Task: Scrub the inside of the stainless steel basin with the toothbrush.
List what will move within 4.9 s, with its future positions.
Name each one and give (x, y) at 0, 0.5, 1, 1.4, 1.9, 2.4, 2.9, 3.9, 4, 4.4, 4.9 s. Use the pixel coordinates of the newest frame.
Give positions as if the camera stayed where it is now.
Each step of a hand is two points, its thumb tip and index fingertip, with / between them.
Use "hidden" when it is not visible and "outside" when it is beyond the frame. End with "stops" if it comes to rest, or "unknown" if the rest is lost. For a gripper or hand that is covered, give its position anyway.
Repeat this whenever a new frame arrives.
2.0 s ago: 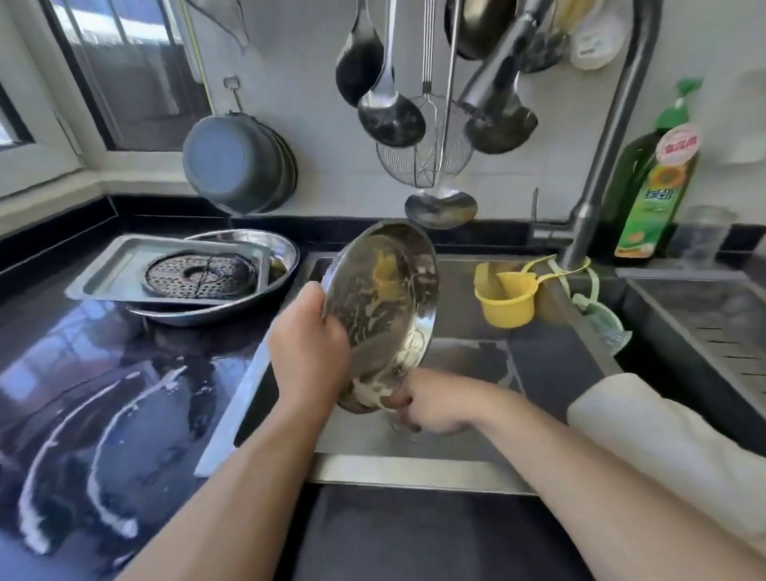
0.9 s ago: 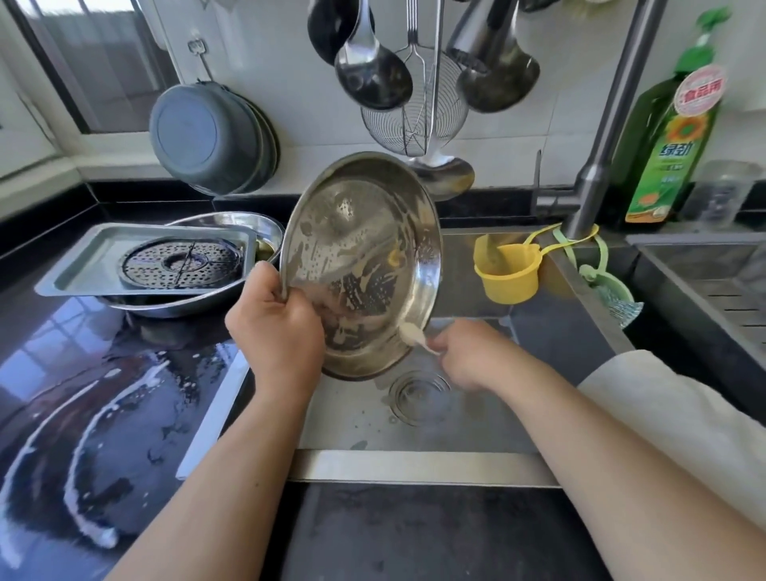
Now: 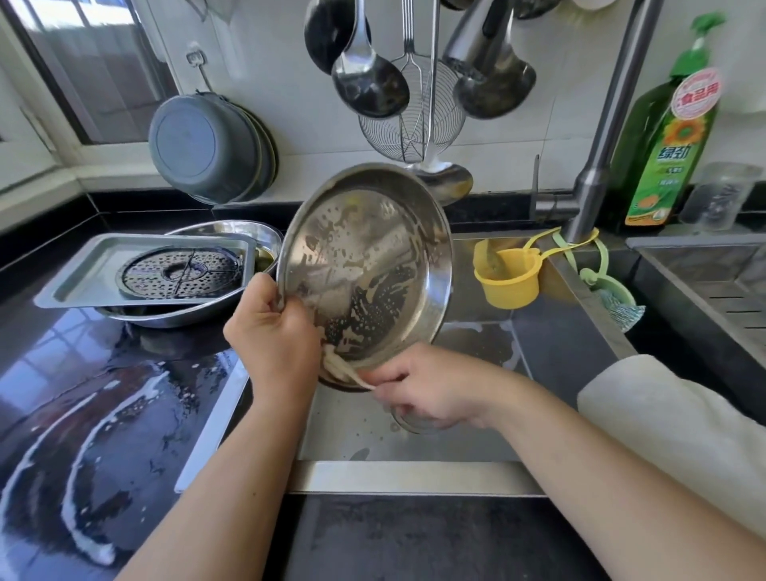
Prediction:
round stainless steel basin: (364, 276) (364, 281) (367, 263) (363, 312) (391, 333) (392, 343) (398, 355) (397, 364) stops
white toothbrush: (359, 381) (383, 388) (375, 390) (423, 361) (478, 318) (471, 371) (479, 313) (486, 357) (489, 359) (484, 338) (484, 356)
left hand: (282, 307)/(278, 320) (283, 310)/(273, 322) (287, 310)/(280, 320) (285, 323)/(281, 325) (307, 332)/(301, 328) (322, 332)/(320, 329) (319, 342)/(320, 331) (324, 347)/(341, 338) (327, 346)/(342, 341) (324, 345)/(340, 337) (330, 343)/(349, 338)
right hand: (381, 386)/(360, 385) (399, 397)/(375, 394) (400, 400)/(386, 396) (435, 359)/(422, 357) (495, 330)/(503, 326) (505, 390)/(513, 400) (493, 321)/(508, 332) (517, 370)/(523, 371) (518, 369)/(520, 367) (510, 347)/(514, 357) (511, 368)/(517, 371)

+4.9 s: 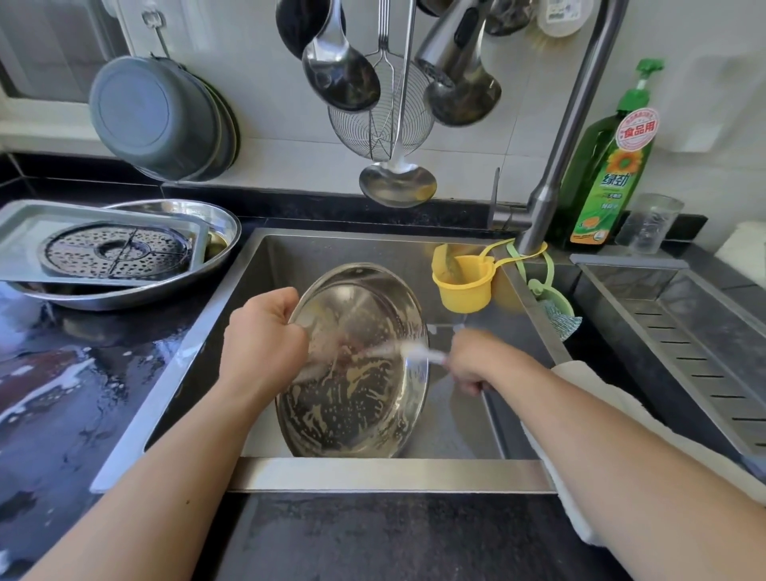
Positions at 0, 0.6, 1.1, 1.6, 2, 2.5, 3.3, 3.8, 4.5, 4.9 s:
round stainless steel basin: (353, 363) (343, 338) (364, 344) (370, 364) (369, 367) (341, 378) (367, 379) (329, 309) (325, 310) (323, 305)
white toothbrush: (436, 356) (433, 316) (424, 287) (382, 283) (355, 306) (346, 315) (326, 407) (375, 365) (449, 338) (433, 342)
left hand: (281, 336)/(301, 332) (253, 334)/(242, 325) (292, 326)/(295, 321) (307, 324)/(299, 331) (311, 326)/(299, 330) (302, 340)/(298, 331) (294, 379)/(307, 371) (252, 338)/(266, 304) (250, 337)/(262, 290) (249, 339)/(256, 288)
right hand: (460, 369)/(466, 372) (441, 319)/(443, 341) (424, 289)/(425, 315) (392, 292)/(398, 327) (364, 311)/(380, 349) (355, 322)/(372, 356) (343, 408)/(379, 419) (388, 366)/(423, 393) (462, 343)/(491, 368) (450, 349)/(473, 376)

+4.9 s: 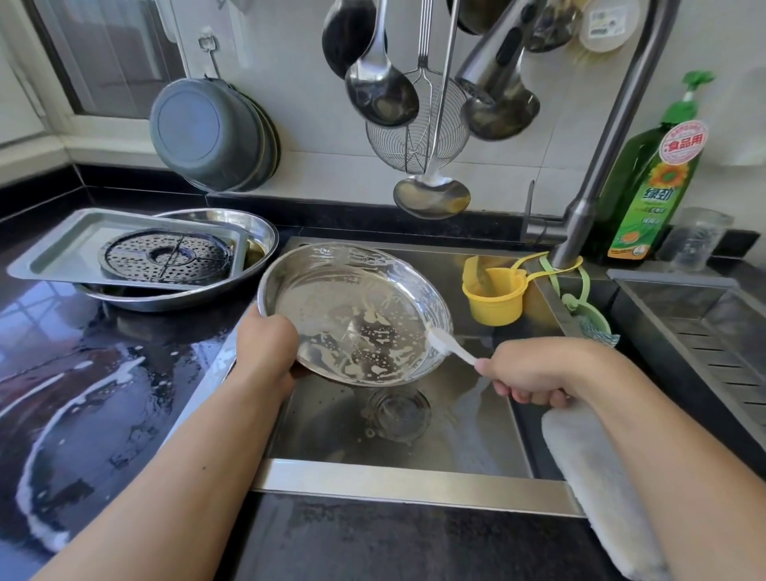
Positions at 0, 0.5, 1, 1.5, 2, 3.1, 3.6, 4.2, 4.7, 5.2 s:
round stainless steel basin: (356, 314) (397, 342) (365, 329) (372, 274) (402, 289) (395, 284) (418, 335) (393, 375) (396, 364) (360, 379)
white toothbrush: (464, 355) (485, 317) (485, 352) (366, 379) (346, 366) (344, 369) (359, 352) (392, 329) (432, 290) (437, 290)
left hand: (285, 344)/(293, 295) (308, 356)/(337, 321) (289, 334)/(320, 286) (291, 283)/(310, 274) (321, 278)/(339, 267) (314, 278)/(332, 264) (333, 294)/(354, 271) (363, 339)/(384, 288) (341, 338)/(355, 311) (328, 314)/(364, 287)
right hand: (481, 362)/(505, 391) (503, 322)/(507, 354) (510, 351)/(505, 354) (386, 390)/(397, 410) (363, 367)/(379, 400) (359, 373)/(376, 406) (360, 355)/(388, 383) (396, 323)/(385, 357) (433, 291)/(420, 310) (428, 308)/(429, 322)

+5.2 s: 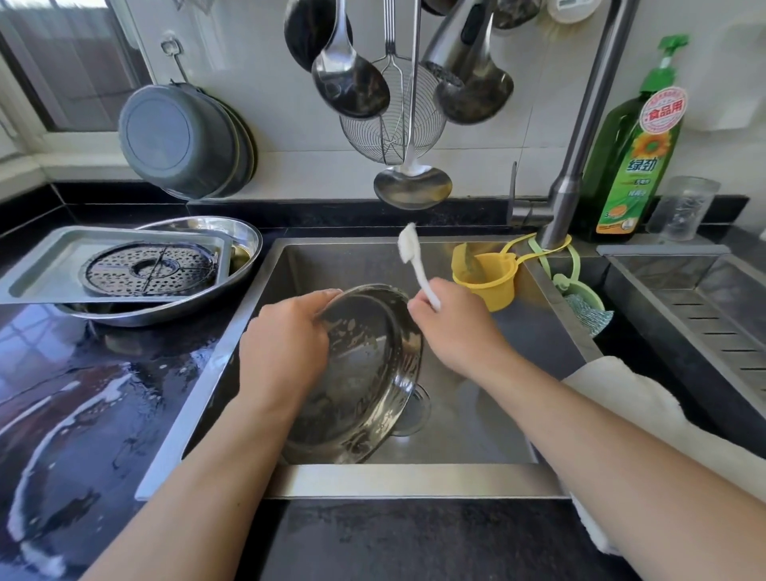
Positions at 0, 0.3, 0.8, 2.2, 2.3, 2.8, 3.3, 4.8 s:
round stainless steel basin: (352, 377) (361, 379) (374, 361) (370, 329) (392, 340) (347, 323) (352, 386) (367, 382)
white toothbrush: (424, 280) (417, 263) (366, 347) (403, 326) (383, 319) (376, 407) (450, 349) (450, 372)
left hand: (314, 314)/(349, 284) (325, 329)/(371, 289) (303, 339)/(330, 318) (296, 329)/(323, 249) (303, 333)/(337, 254) (275, 324)/(293, 265) (322, 328)/(353, 296) (331, 337)/(363, 305)
right hand: (416, 300)/(418, 314) (406, 294)/(406, 285) (377, 353)/(387, 373) (417, 350)/(408, 361) (393, 324)/(396, 350) (406, 402)/(412, 425) (475, 355)/(474, 354) (477, 381)/(485, 397)

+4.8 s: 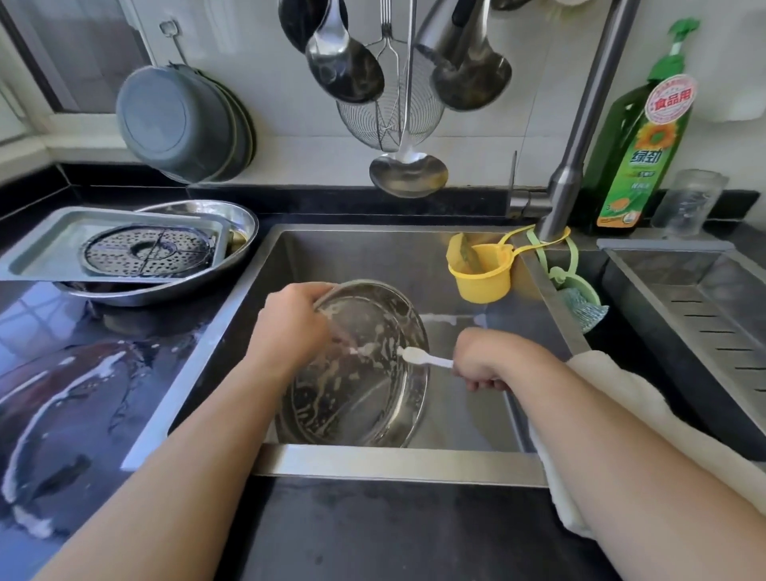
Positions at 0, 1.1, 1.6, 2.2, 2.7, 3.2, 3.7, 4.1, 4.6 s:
round stainless steel basin: (353, 368) (350, 300) (354, 298) (338, 289) (336, 280) (359, 275) (350, 257) (329, 261) (329, 260)
white toothbrush: (439, 362) (402, 381) (405, 381) (438, 334) (434, 322) (353, 373) (341, 361) (375, 367) (392, 365)
left hand: (318, 323)/(352, 292) (310, 288)/(311, 224) (300, 291)/(310, 226) (265, 304)/(271, 226) (270, 291)/(273, 221) (290, 288)/(296, 216) (279, 284)/(270, 219) (268, 293)/(251, 229) (266, 289)/(244, 231)
right hand: (466, 371)/(472, 387) (427, 389)/(433, 400) (430, 387)/(436, 397) (457, 345)/(458, 360) (451, 326)/(463, 339) (374, 377)/(390, 417) (357, 363)/(383, 404) (390, 370)/(419, 397) (406, 371)/(437, 396)

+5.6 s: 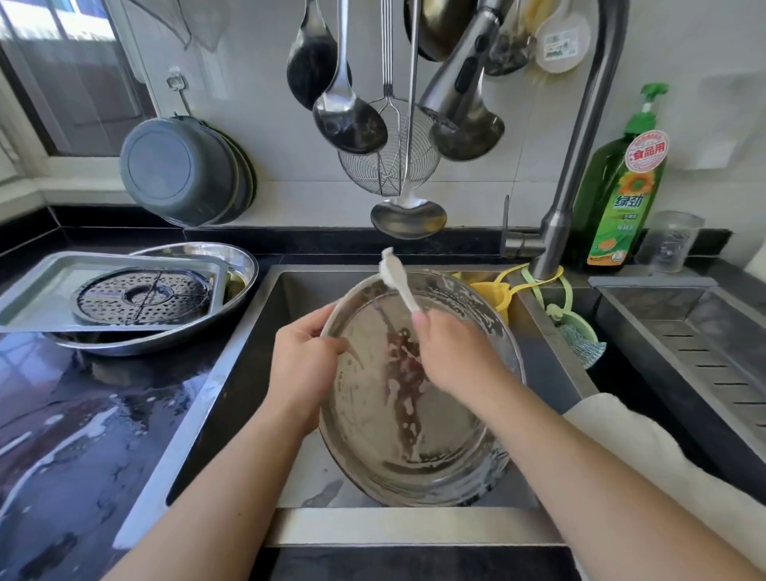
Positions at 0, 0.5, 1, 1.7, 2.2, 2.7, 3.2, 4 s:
round stainless steel basin: (419, 388) (412, 387) (416, 382) (392, 357) (371, 340) (360, 335) (374, 386) (425, 432)
white toothbrush: (409, 301) (443, 304) (425, 322) (398, 366) (413, 350) (380, 412) (432, 373) (422, 370)
left hand: (349, 350)/(370, 301) (343, 348)/(364, 291) (349, 344)/(371, 287) (323, 326)/(336, 280) (300, 324)/(307, 284) (294, 321)/(296, 281) (298, 366)/(312, 352) (327, 438)/(332, 443)
right hand: (415, 309)/(420, 343) (446, 312)/(449, 346) (425, 331)/(430, 364) (412, 371)/(419, 390) (421, 360)/(432, 378) (408, 408)/(411, 413) (446, 381)/(451, 396) (437, 378)/(444, 400)

